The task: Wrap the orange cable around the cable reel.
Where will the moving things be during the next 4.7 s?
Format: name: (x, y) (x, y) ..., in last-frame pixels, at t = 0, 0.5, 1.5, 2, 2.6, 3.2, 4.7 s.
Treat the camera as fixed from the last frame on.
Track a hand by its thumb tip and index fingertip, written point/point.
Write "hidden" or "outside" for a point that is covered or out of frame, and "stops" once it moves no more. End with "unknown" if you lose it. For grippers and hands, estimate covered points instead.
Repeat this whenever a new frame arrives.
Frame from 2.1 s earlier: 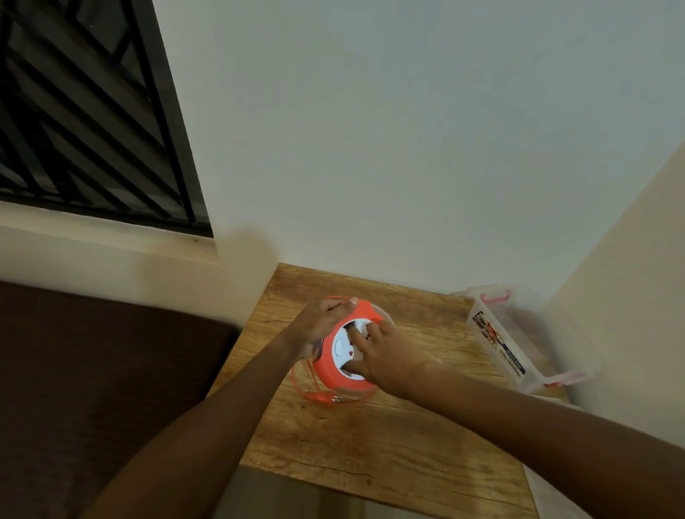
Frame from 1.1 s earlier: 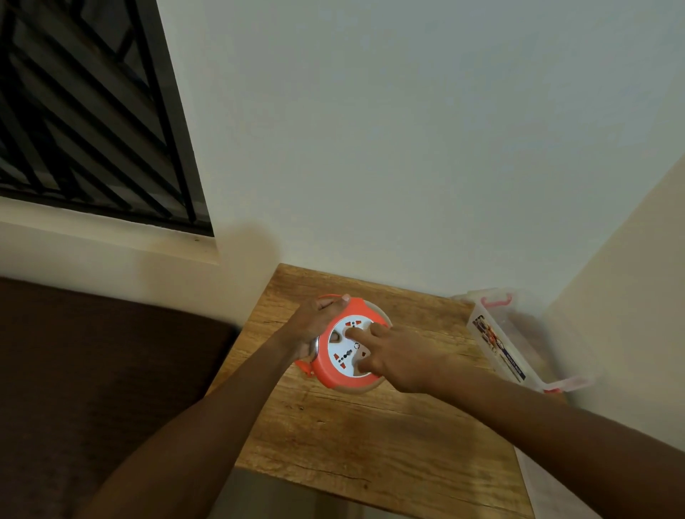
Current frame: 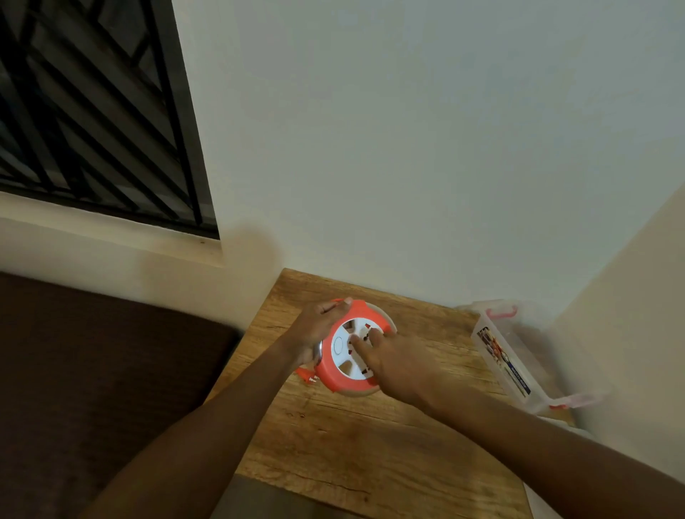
orange and white cable reel: (354, 348) (351, 355) (351, 350) (362, 344) (368, 339) (364, 341) (370, 372)
orange cable with plug: (305, 375) (302, 375) (299, 373) (307, 376) (307, 379) (305, 377) (355, 295)
left hand: (352, 302)/(358, 314) (350, 306)/(356, 322) (365, 315)/(367, 315) (365, 315)/(367, 309) (368, 314)/(367, 307) (370, 318)/(370, 308) (368, 350)/(364, 354)
right hand: (376, 376)/(350, 332) (380, 380)/(344, 364) (361, 370)/(339, 355) (373, 371)/(352, 352) (364, 369)/(349, 331) (372, 309)/(366, 294) (362, 258)/(355, 251)

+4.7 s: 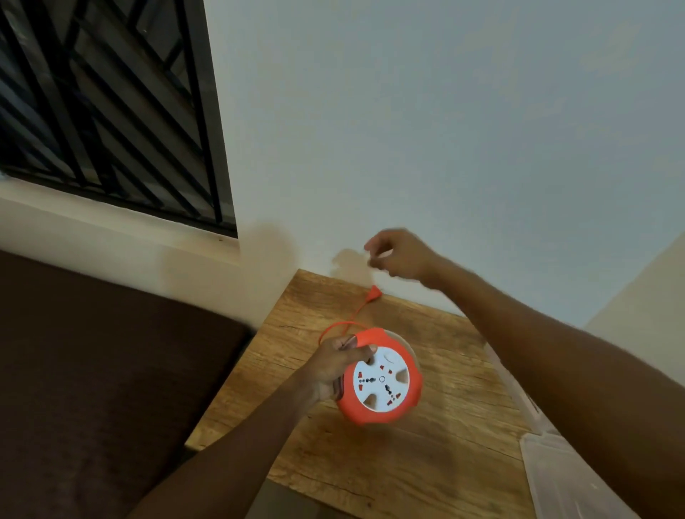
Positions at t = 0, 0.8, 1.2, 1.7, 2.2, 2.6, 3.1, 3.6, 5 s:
orange and white cable reel: (379, 377) (370, 376) (365, 369) (364, 368) (378, 343) (387, 343) (375, 350) (373, 348) (379, 342)
orange cable with plug: (367, 299) (371, 301) (374, 302) (374, 299) (345, 302) (338, 311) (353, 304) (317, 368) (334, 304)
left hand: (378, 354)/(374, 358) (376, 341)/(379, 342) (374, 334)/(374, 338) (373, 331)/(376, 334) (373, 309)/(372, 306) (380, 314)/(379, 311) (375, 316)/(378, 318) (375, 311)/(378, 312) (362, 312)/(370, 316)
right hand: (375, 262)/(368, 255) (411, 399)/(365, 388) (391, 391)/(350, 375) (394, 387)/(353, 366) (368, 354)/(371, 314) (380, 330)/(397, 322) (404, 378)/(374, 368) (383, 377)/(355, 349) (389, 354)/(408, 321)

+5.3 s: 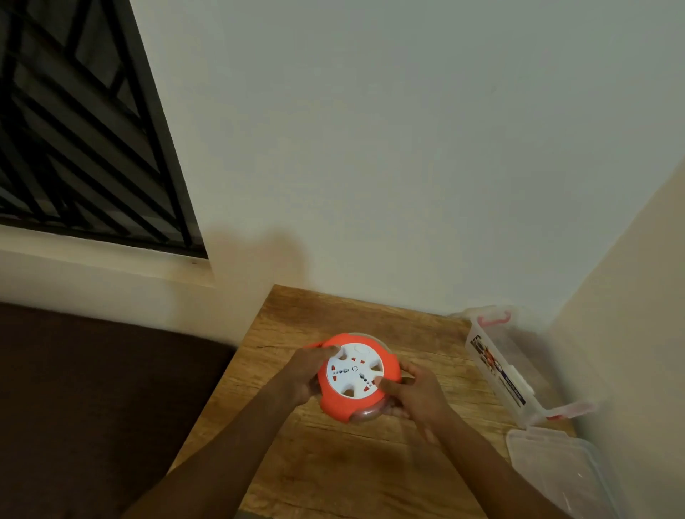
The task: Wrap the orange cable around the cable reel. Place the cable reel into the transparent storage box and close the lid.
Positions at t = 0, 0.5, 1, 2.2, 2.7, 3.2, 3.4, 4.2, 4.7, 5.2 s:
orange and white cable reel: (356, 375) (341, 361) (299, 346) (303, 334) stops
orange cable with plug: (314, 347) (295, 350) (261, 340) (261, 332) stops
transparent storage box with red latches: (518, 367) (518, 367) (518, 367) (518, 367) (518, 367) (519, 362) (515, 361) (457, 335) (409, 336) (406, 330)
transparent plastic lid: (561, 473) (561, 473) (561, 473) (561, 473) (561, 473) outside outside (481, 478) (409, 434) (392, 420)
left hand: (342, 353)/(342, 354) (308, 362)/(310, 345) (271, 352)/(270, 339) (413, 340)/(420, 331) (490, 321)/(485, 298) (487, 327)/(474, 314) (478, 326)/(466, 315) (409, 321)/(403, 319) (365, 333)/(366, 336) (359, 335)/(360, 328)
right hand: (376, 384)/(384, 364) (356, 370)/(361, 352) (318, 356)/(323, 336) (427, 402)/(443, 378) outside outside outside (560, 495)/(546, 502) (460, 398)/(475, 414) (435, 384)/(447, 391)

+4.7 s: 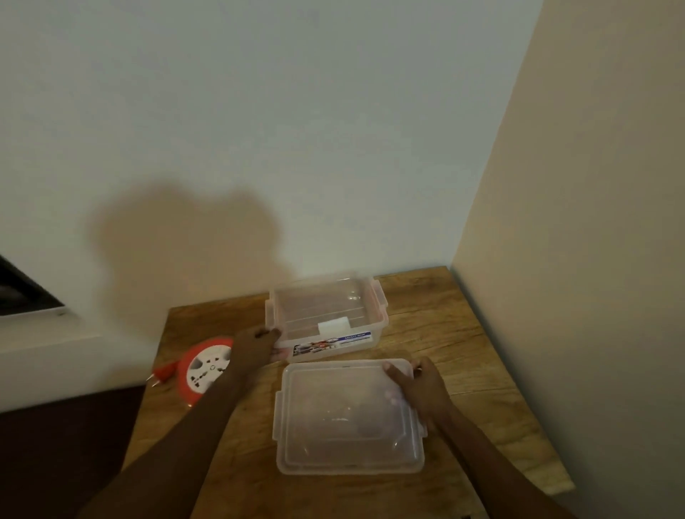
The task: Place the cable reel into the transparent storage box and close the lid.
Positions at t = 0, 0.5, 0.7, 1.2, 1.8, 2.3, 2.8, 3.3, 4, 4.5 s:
orange and white cable reel: (207, 368) (207, 368) (207, 368) (207, 368) (212, 372) (206, 374) (188, 381) (215, 314) (317, 306) (319, 315)
orange cable with plug: (164, 372) (164, 372) (164, 372) (164, 372) (157, 372) (166, 368) (149, 377) (165, 320) (279, 300) hidden
transparent plastic lid: (349, 417) (331, 408) (329, 412) stops
left hand: (279, 333)/(282, 334) (273, 337)/(275, 328) (273, 335)/(276, 324) (269, 346)/(268, 334) (190, 356)/(198, 357) (178, 362)/(157, 350) (163, 371)/(169, 382) (160, 314)/(167, 310) (301, 310)/(293, 297) (304, 326)/(292, 313)
right hand: (385, 366)/(404, 372) (362, 357)/(376, 359) (369, 370)/(376, 366) (380, 378)/(377, 371) (332, 383)/(330, 373) (214, 395)/(218, 365) (204, 396)/(223, 374) (245, 331)/(253, 293) (336, 323)/(347, 285) (334, 324)/(334, 302)

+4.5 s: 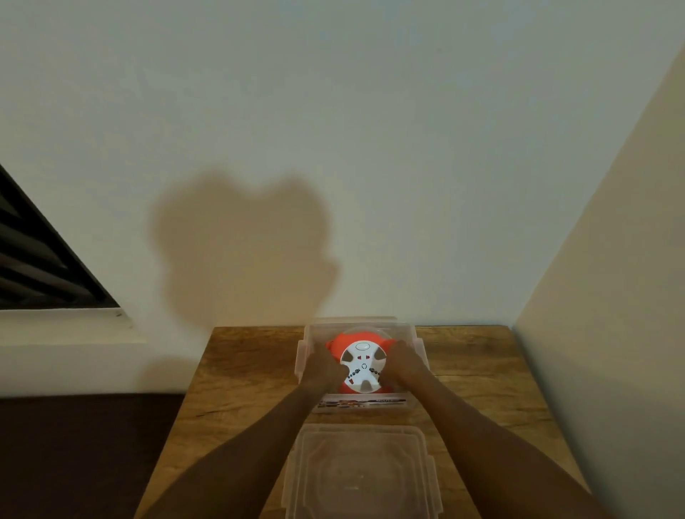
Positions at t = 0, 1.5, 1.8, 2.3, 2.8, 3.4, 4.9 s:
transparent plastic lid: (362, 477) (368, 467) (364, 377) (364, 348) (361, 359) (360, 362) (363, 365)
left hand: (345, 373)/(335, 355) (281, 453)/(290, 449) (270, 379)/(274, 367) (287, 360)/(288, 345) (290, 367)/(296, 359) (295, 373)/(297, 380) (314, 316)/(311, 328)
right hand: (378, 377)/(381, 351) (448, 450)/(439, 449) (452, 388)/(448, 373) (439, 357)/(439, 344) (431, 373)/(420, 356) (435, 375)/(428, 394) (403, 318)/(403, 332)

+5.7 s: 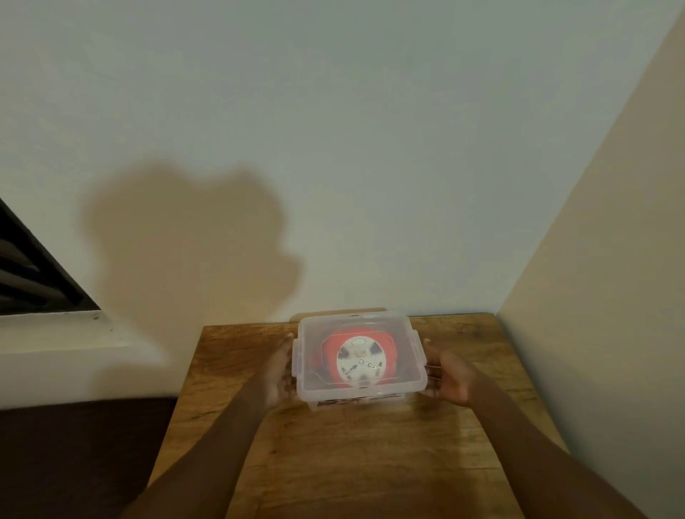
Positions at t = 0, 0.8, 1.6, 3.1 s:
orange and white cable reel: (361, 358) (361, 358) (360, 363) (482, 325)
transparent storage box with red latches: (359, 363) (355, 365) (355, 365) (468, 332)
transparent plastic lid: (359, 355) (354, 359) (355, 358) (479, 321)
left hand: (297, 337)/(312, 353) (309, 362)/(310, 367) (304, 375)/(307, 365) (416, 335)/(429, 334)
right hand: (422, 344)/(413, 361) (414, 358)/(414, 347) (413, 358)/(417, 351) (544, 326)/(530, 326)

